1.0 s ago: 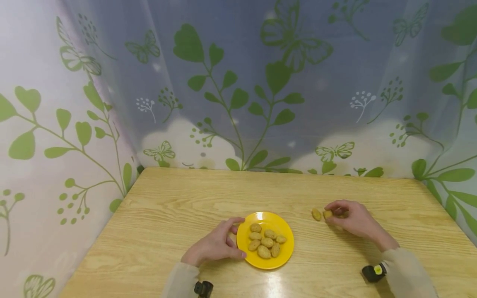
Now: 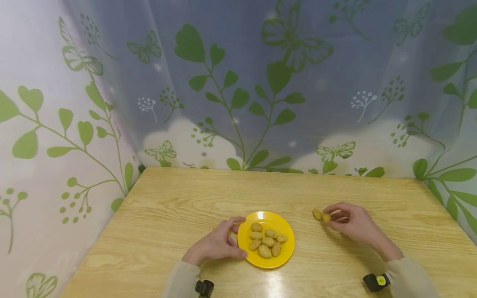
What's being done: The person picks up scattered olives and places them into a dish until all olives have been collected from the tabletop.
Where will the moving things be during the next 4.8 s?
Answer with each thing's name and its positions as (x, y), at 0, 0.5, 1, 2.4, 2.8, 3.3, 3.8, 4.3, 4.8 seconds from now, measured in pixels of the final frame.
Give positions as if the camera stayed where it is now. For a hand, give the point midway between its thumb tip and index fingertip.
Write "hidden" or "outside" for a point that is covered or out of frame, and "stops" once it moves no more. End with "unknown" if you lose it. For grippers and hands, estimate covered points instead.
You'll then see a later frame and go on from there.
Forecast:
yellow-green olive: (326, 218) (317, 222) (306, 223) (274, 221) (267, 222) stops
right hand: (320, 215) (313, 219) (302, 220) (272, 220) (265, 221) (263, 221) (263, 221) (270, 218) (282, 213)

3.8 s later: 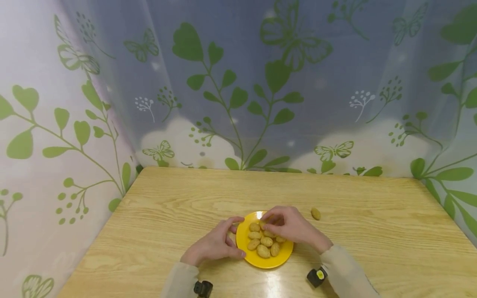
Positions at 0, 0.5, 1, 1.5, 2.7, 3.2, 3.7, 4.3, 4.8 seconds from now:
yellow-green olive: (316, 214) (316, 214) hidden hidden (317, 214) (316, 215) (316, 215) (312, 217) (305, 221)
right hand: (262, 221) (268, 218) (281, 213) (293, 210) (310, 213) (310, 212) (310, 212) (308, 215) (301, 218)

